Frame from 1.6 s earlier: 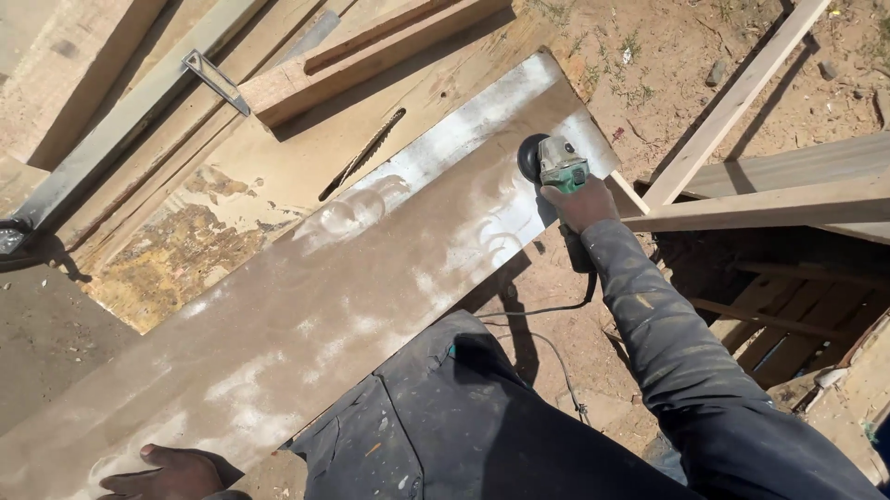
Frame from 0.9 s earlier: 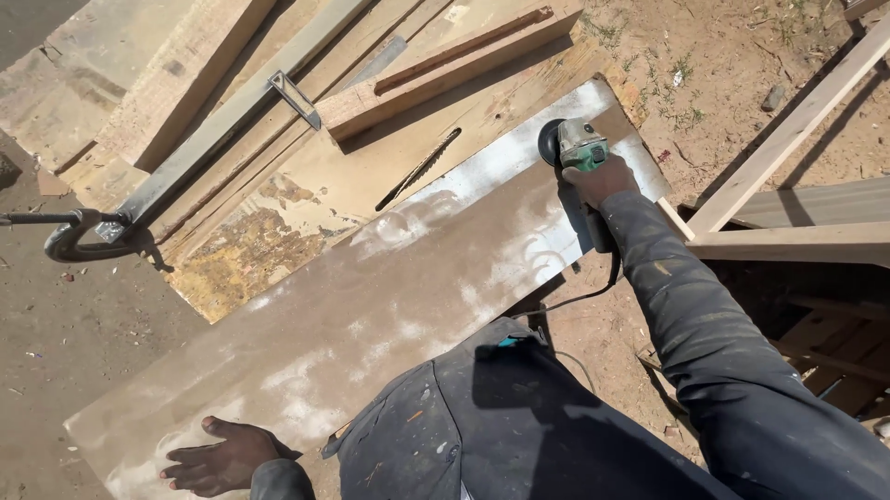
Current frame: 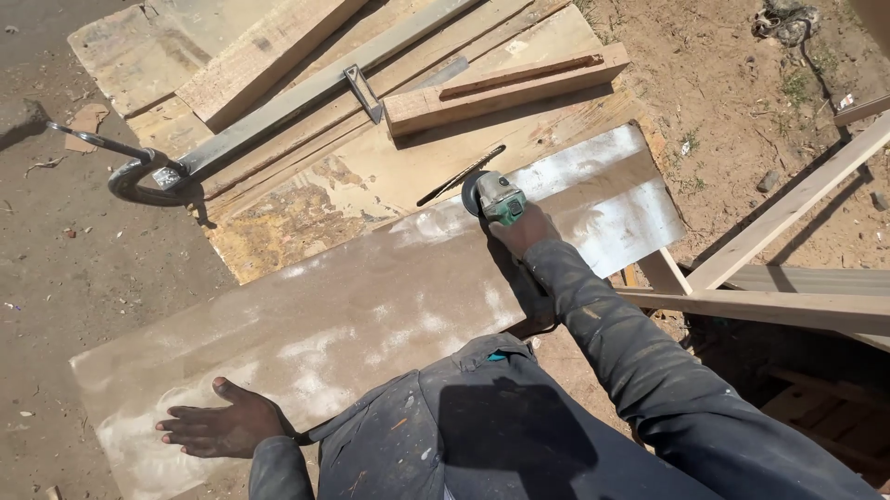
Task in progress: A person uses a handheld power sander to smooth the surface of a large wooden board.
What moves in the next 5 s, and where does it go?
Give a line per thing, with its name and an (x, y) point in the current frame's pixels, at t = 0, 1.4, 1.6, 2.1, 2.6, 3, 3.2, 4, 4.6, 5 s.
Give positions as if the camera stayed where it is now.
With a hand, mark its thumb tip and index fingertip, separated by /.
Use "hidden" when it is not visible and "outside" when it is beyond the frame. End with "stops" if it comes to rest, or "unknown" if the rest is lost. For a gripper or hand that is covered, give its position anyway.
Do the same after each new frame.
green and silver handheld power sander: (496, 200) (515, 204) (467, 215) (501, 228) (518, 246) (517, 256) (522, 260) (489, 277) (452, 283) (529, 239)
large brown wooden board with white patches: (382, 311) (379, 312) (382, 310) (378, 308) (373, 310) (374, 311) (375, 311) (379, 324) (372, 330) (372, 330)
left hand: (219, 386)/(170, 416) (221, 382)/(171, 399) (221, 381)/(172, 398) (220, 378)/(173, 396) (221, 379)/(174, 396) (170, 476)/(154, 492) (170, 472)/(197, 473) (188, 499)/(217, 474) stops
right hand: (496, 228)/(510, 224) (504, 229)/(520, 223) (468, 241)/(486, 233) (492, 257)/(509, 256) (506, 258)/(526, 262) (528, 265)/(524, 270) (510, 279)/(527, 273) (499, 282)/(485, 294) (446, 315)/(466, 287) (515, 262)/(527, 264)

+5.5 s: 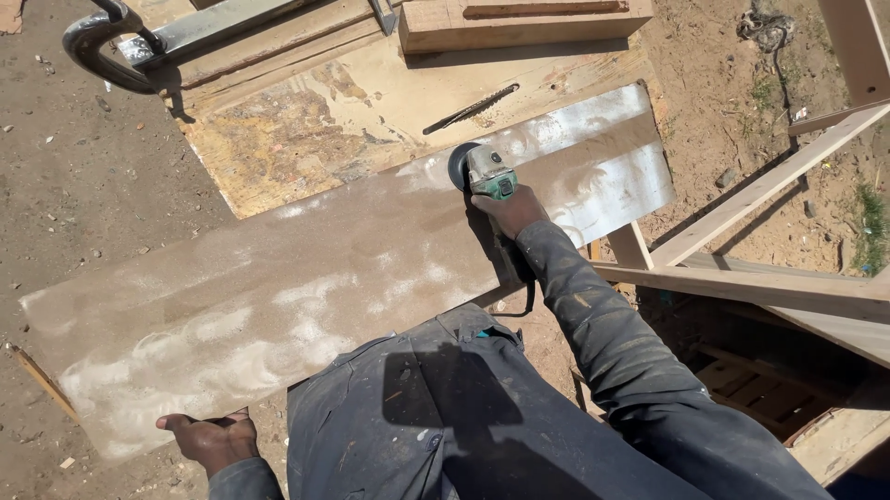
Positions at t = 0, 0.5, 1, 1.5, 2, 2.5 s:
green and silver handheld power sander: (488, 174) (439, 180) (465, 172) (469, 167) (423, 181) (411, 181)
large brown wooden board with white patches: (362, 261) (366, 264) (368, 264) (369, 262) (372, 260) (412, 248)
left hand: (155, 419)/(186, 412) (158, 418)/(187, 424) (161, 416)/(191, 421) (160, 413)/(191, 413) (161, 415)/(191, 416) (162, 420)/(176, 443)
right hand: (474, 201)/(487, 207) (433, 208)/(448, 209) (455, 202)/(469, 203) (457, 197)/(474, 203) (418, 210)/(438, 210) (410, 212)/(426, 214)

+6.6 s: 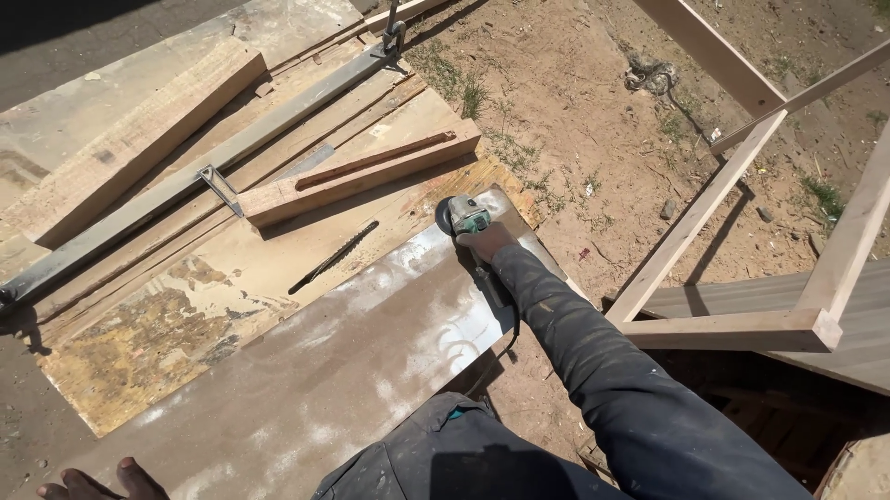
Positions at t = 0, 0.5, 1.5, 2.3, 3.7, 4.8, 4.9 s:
green and silver handheld power sander: (467, 218) (456, 214) (482, 219) (464, 236) (419, 257) (429, 242) (418, 260)
large brown wooden board with white patches: (299, 389) (300, 395) (277, 413) (280, 422) (259, 421) stops
left hand: (123, 456)/(82, 477) (121, 453)/(63, 477) stops
right hand: (458, 238)/(482, 241) (447, 237)/(471, 243) (471, 242)/(489, 247) (457, 260)/(475, 263) (417, 283)/(442, 277) (425, 268)/(449, 268) (414, 286)/(435, 280)

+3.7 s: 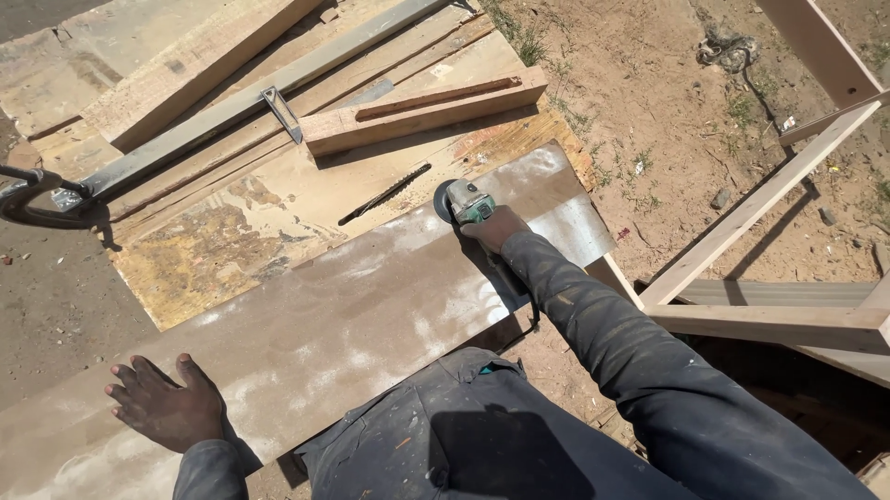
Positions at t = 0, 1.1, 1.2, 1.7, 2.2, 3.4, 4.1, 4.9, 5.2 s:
green and silver handheld power sander: (467, 204) (480, 190) (465, 208) (493, 195) (479, 201) (479, 203) (482, 202) (484, 201) (409, 228)
right hand: (463, 230)/(486, 229) (472, 215)/(496, 220) (459, 233)/(479, 231) (485, 220)/(506, 222) (472, 227)/(493, 230) (468, 227)/(486, 234) (470, 224)/(490, 230) (473, 226)/(493, 233) (407, 257)/(427, 253)

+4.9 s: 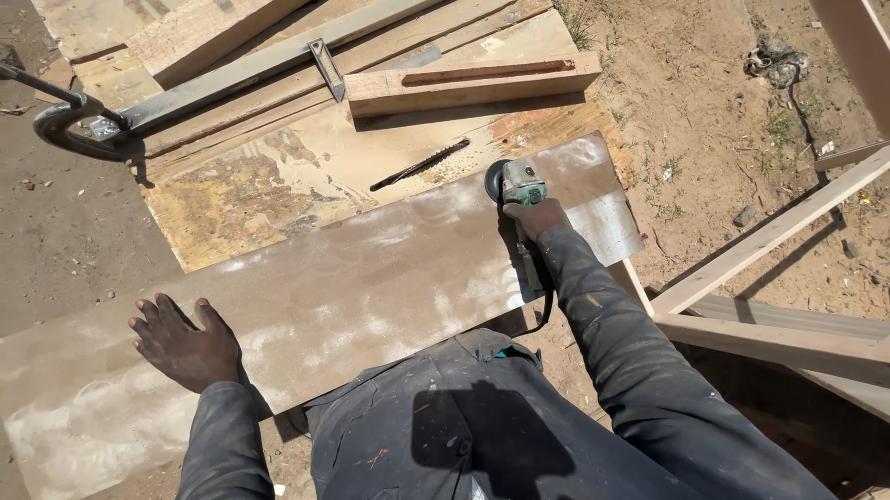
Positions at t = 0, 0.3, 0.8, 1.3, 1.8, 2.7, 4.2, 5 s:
green and silver handheld power sander: (520, 185) (442, 203) (492, 193) (393, 247) (483, 213) (587, 265) (581, 281) (610, 261)
large brown wooden board with white patches: (314, 307) (319, 309) (326, 307) (326, 307) (325, 310) (350, 289) (307, 319) (333, 305)
left hand: (198, 303)/(159, 297) (198, 305)/(160, 298) (200, 304)/(159, 299) (201, 304)/(161, 298) (200, 305)/(160, 299) (208, 305)/(168, 300) (224, 358)/(194, 337) (211, 365)/(168, 371)
right hand: (506, 209)/(523, 219) (437, 231)/(455, 231) (483, 219)/(504, 227) (399, 277)/(415, 273) (480, 243)/(493, 241) (571, 287)/(584, 297) (558, 296)/(577, 296) (590, 280)/(604, 291)

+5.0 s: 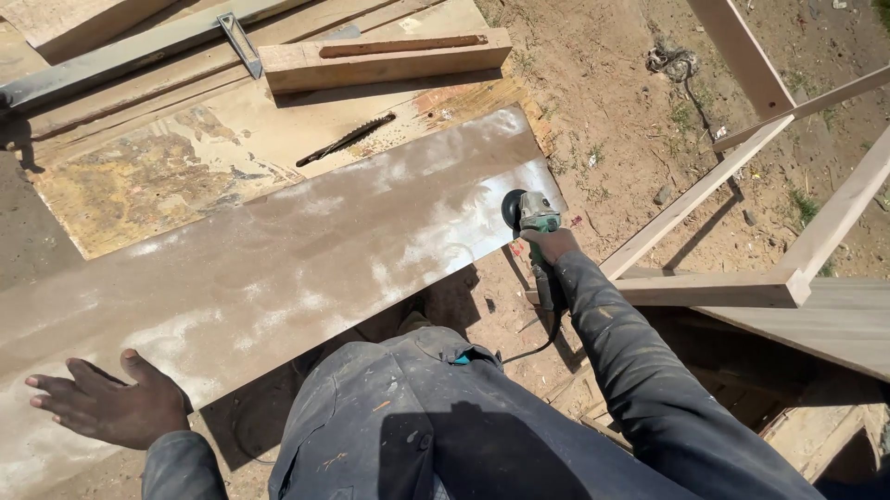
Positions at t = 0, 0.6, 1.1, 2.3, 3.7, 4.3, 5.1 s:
green and silver handheld power sander: (535, 215) (506, 224) (475, 245) (463, 242) (490, 212) (443, 229) (442, 254)
large brown wooden board with white patches: (264, 283) (285, 275) (271, 275) (274, 270) (258, 279) (262, 281) (247, 286)
left hand: (123, 352)/(69, 363) (131, 389)/(157, 417) (136, 399)/(146, 409) (132, 398)/(174, 424) (126, 397)/(173, 423) (132, 396)/(165, 416) (129, 399)/(148, 394)
right hand: (519, 234)/(534, 245) (498, 247)/(507, 251) (472, 273)/(485, 278) (460, 269)/(471, 273) (481, 238)/(498, 242) (443, 258)/(458, 257) (437, 288)/(454, 271)

